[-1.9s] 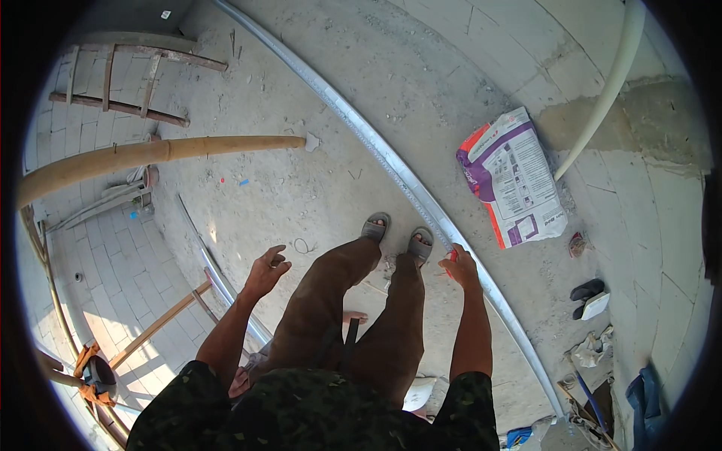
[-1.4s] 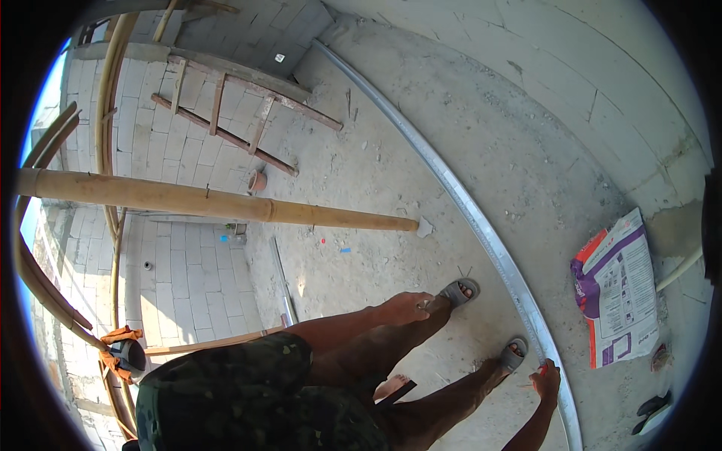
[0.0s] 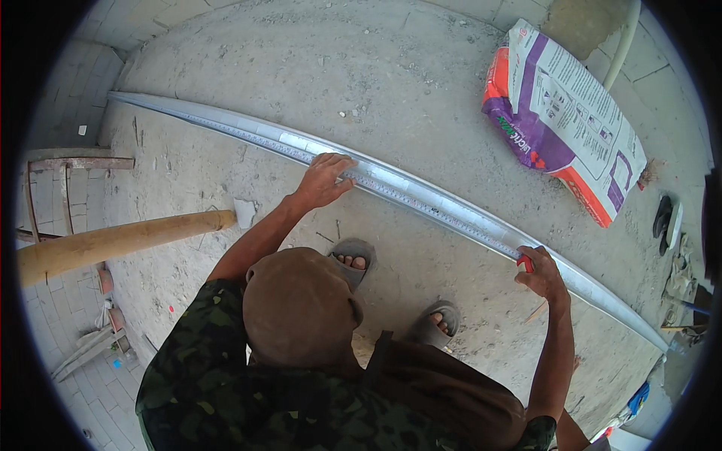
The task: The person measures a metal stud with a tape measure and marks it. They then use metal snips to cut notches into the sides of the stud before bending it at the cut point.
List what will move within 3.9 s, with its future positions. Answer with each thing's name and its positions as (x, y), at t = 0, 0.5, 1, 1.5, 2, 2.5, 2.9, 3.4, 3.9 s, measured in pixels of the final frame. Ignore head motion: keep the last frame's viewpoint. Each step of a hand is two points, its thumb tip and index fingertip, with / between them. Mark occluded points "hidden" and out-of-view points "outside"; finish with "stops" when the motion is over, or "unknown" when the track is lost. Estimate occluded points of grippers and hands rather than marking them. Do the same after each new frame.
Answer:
left hand: (352, 182)/(353, 162) (362, 185)/(365, 168) (351, 182)/(361, 167) (364, 188)/(373, 172) (421, 222)/(428, 199) (424, 225)/(426, 204) stops

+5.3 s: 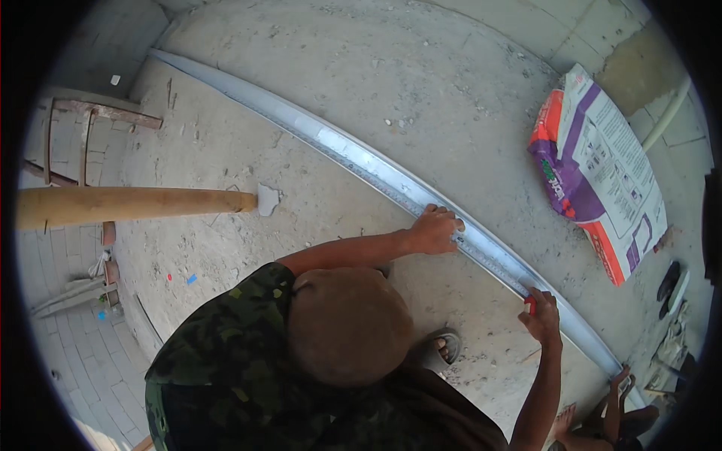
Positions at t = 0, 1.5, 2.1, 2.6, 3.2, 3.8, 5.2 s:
red tape measure: (531, 304) (539, 303) (543, 294) (536, 296) (529, 296) (520, 281) (486, 238)
left hand: (453, 248)/(459, 231) (452, 252)/(461, 229) (446, 251)/(454, 240) (449, 251)/(448, 245) (447, 249)/(445, 245) (446, 249)/(446, 245) (466, 257)/(464, 253)
right hand: (523, 319)/(531, 290) (529, 316)/(539, 291) (533, 307)/(546, 281) (526, 308)/(540, 285) (517, 299)/(530, 290) (512, 286)/(518, 271) (473, 220)/(471, 216)

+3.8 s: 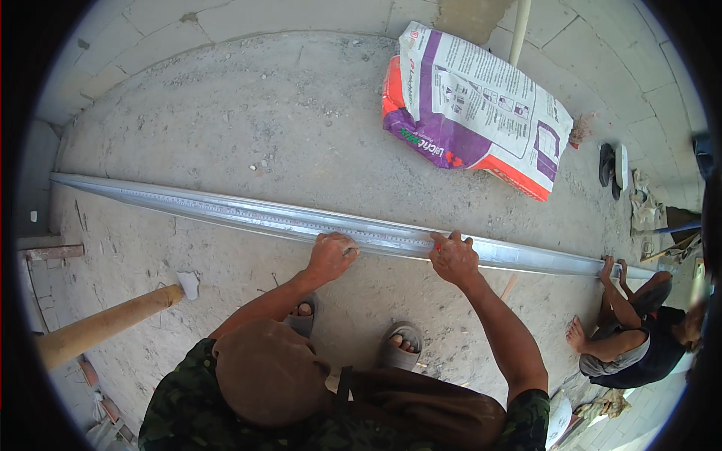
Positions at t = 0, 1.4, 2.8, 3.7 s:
red tape measure: (442, 245) (374, 227) (272, 224) (223, 212)
left hand: (355, 252)/(354, 248) (380, 249)/(378, 247) (386, 245)/(383, 242) (390, 255)/(390, 236)
right hand: (436, 253)/(436, 237) (353, 217)/(354, 214) (248, 213)/(259, 214) (200, 199)/(209, 201)

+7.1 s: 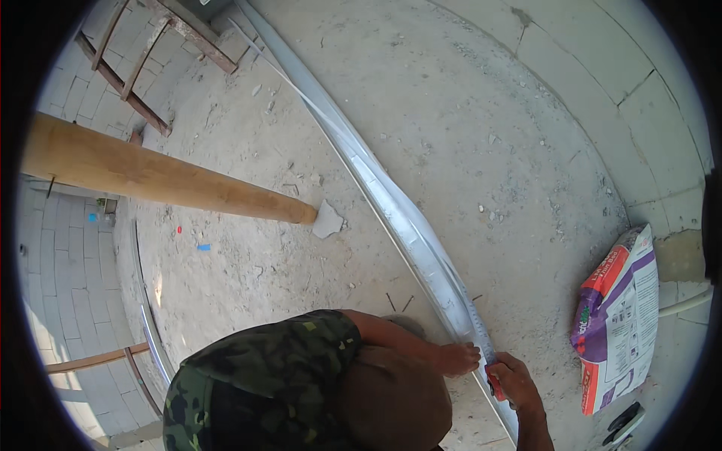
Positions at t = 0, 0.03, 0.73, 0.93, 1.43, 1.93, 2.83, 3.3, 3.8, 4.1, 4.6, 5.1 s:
red tape measure: (495, 383) (497, 386) (510, 403) (500, 399) (509, 403) (506, 403) (512, 419) (521, 431) (512, 427) (510, 428) (507, 431) (504, 414)
left hand: (463, 370)/(467, 365) (464, 370)/(468, 365) (461, 368)/(464, 362) (458, 368)/(460, 361) (464, 367)/(464, 362) (455, 369)/(465, 360) (457, 369)/(458, 363) (452, 367)/(456, 362) (457, 367)/(457, 361) (460, 369)/(461, 362) (460, 369)/(461, 364) (446, 364)/(454, 360)
right hand: (491, 370)/(485, 367) (495, 374)/(489, 372) (512, 401)/(506, 399) (499, 397)/(493, 392) (508, 400)/(504, 394) (504, 404)/(503, 395) (510, 419)/(514, 413) (518, 435)/(525, 423) (506, 427)/(509, 423) (525, 441)/(524, 441) (501, 430)/(506, 424) (500, 416)/(506, 409)

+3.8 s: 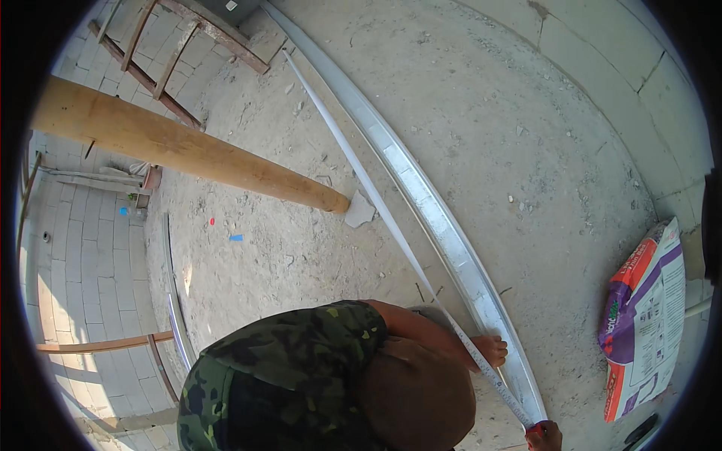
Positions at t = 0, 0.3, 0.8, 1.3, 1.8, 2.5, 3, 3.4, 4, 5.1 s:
red tape measure: (536, 432) (534, 434) (530, 437) (528, 418) outside outside (523, 444) (503, 444) (546, 410) (630, 352)
left hand: (487, 365)/(488, 360) (489, 368)/(491, 361) (489, 368)/(491, 362) (476, 362)/(484, 358) (481, 361)/(485, 357) (480, 356)/(484, 356) (480, 358)/(483, 354) (482, 358)/(485, 355) (481, 354)/(485, 352) (479, 344)/(481, 343)
right hand: (530, 432)/(533, 428) (546, 449)/(545, 448) (525, 435)/(530, 429) (525, 419)/(532, 412) outside outside (517, 449)/(525, 443) (499, 447)/(505, 441) (549, 411)/(554, 406) (616, 374)/(632, 368)

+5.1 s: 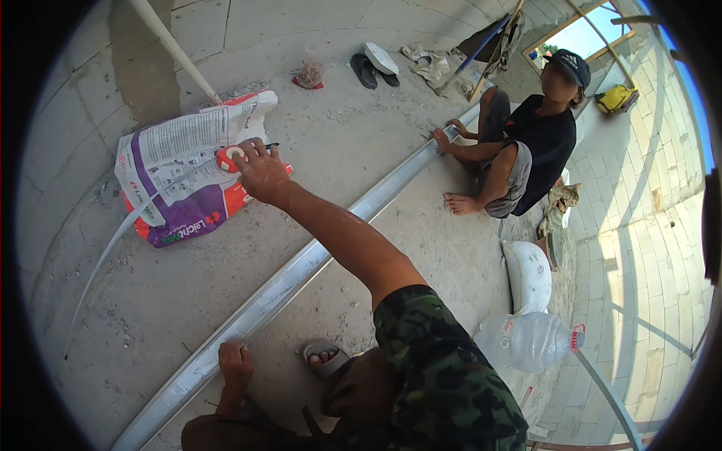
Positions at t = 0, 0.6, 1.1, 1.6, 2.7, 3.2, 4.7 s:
right hand: (242, 179)/(235, 157) (510, 220)/(512, 216) (487, 225)/(491, 214) (377, 309)/(378, 290) (365, 293)/(369, 278) (336, 306)/(337, 290) (323, 313)/(322, 301)

